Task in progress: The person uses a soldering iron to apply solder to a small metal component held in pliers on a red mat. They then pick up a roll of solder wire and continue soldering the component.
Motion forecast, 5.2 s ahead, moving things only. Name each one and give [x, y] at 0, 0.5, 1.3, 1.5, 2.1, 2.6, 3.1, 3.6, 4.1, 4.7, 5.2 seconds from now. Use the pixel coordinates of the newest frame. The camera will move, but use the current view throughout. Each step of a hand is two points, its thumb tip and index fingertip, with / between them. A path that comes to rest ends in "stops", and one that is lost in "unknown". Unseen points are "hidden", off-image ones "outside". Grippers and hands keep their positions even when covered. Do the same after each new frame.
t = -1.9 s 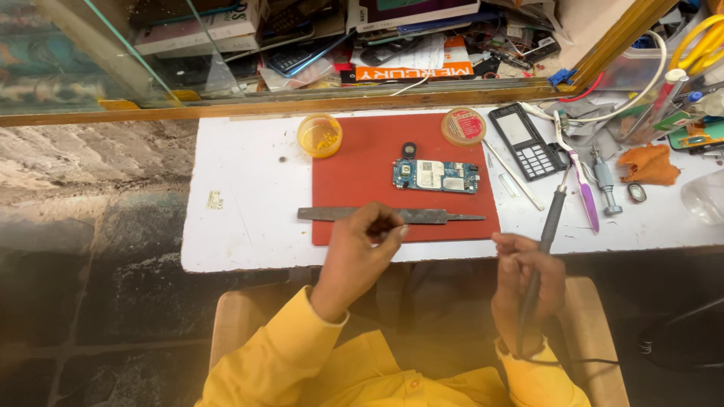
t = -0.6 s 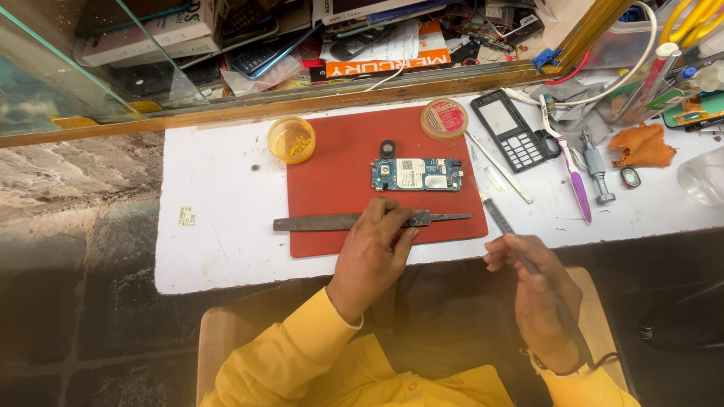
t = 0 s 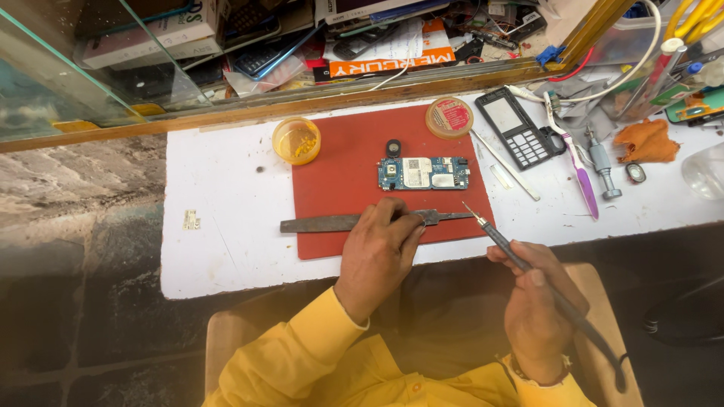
black soldering iron: [525, 267] [513, 281] [504, 269] [505, 269] [503, 267] stops
right hand: [536, 271]/[518, 243] [488, 272]/[496, 255] [473, 255]/[481, 244] [472, 254]/[481, 241] [470, 252]/[479, 239] [466, 249]/[478, 238] stops

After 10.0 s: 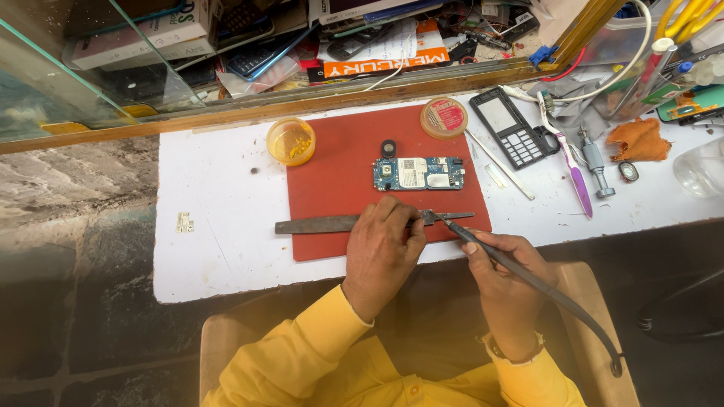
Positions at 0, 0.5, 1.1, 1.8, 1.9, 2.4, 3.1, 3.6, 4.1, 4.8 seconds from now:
left hand: [420, 225]/[416, 219] [420, 224]/[415, 218] [418, 224]/[414, 219] [418, 219]/[412, 217] [417, 218]/[409, 218] [413, 211]/[401, 219] stops

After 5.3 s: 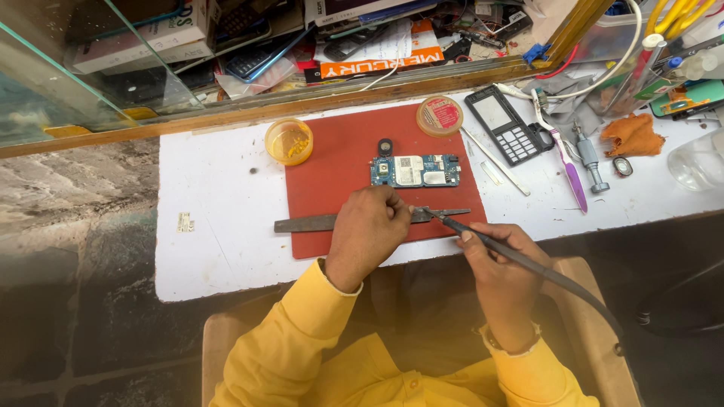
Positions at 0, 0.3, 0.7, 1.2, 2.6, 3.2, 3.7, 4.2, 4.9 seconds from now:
black soldering iron: [507, 252] [512, 255] [506, 258] [498, 251] [469, 240] [476, 242] [497, 256] [507, 257] [517, 258]
left hand: [409, 208]/[396, 216] [408, 208]/[396, 214] [407, 219]/[404, 213] [410, 227]/[411, 216] [411, 232]/[416, 223] [407, 225]/[411, 211] stops
right hand: [469, 234]/[475, 228] [472, 235]/[479, 231] [480, 241]/[486, 229] [475, 236]/[474, 217] [430, 231]/[441, 208] [437, 229]/[448, 212] [473, 244]/[473, 232] [478, 242]/[469, 229] [486, 237]/[479, 229]

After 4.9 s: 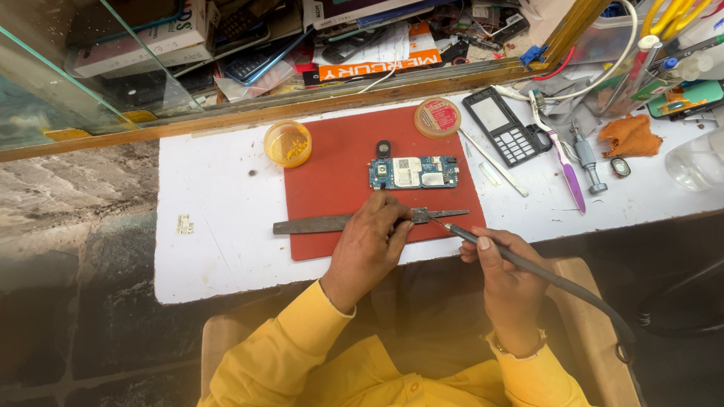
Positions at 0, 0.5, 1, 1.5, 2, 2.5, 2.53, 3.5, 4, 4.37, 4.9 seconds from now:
black soldering iron: [515, 259] [505, 259] [503, 258] [504, 258] [501, 258] [493, 259] stops
right hand: [484, 238]/[477, 230] [473, 239]/[468, 231] [472, 239]/[467, 231] [471, 238]/[465, 230] [466, 239]/[462, 228] [458, 235]/[458, 226] stops

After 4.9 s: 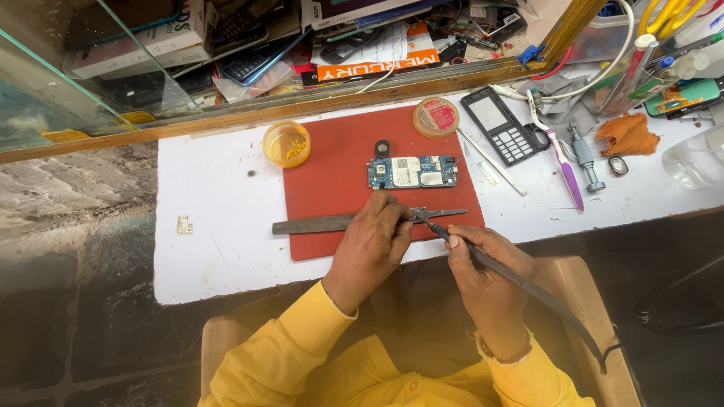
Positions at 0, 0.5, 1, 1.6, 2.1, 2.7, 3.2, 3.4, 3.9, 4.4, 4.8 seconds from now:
black soldering iron: [489, 262] [489, 230] [484, 233] [473, 270] [477, 261] [479, 240] [475, 268] [476, 268] [477, 267] [501, 264] [488, 266]
right hand: [453, 237]/[454, 226] [450, 216]/[451, 214] [446, 219]/[448, 210] [446, 246]/[449, 237] [449, 237]/[448, 226] [443, 225]/[445, 217] [450, 244]/[451, 234] [449, 242]/[451, 234] [450, 242]/[451, 233] [472, 240]/[471, 228] [461, 244]/[460, 232]

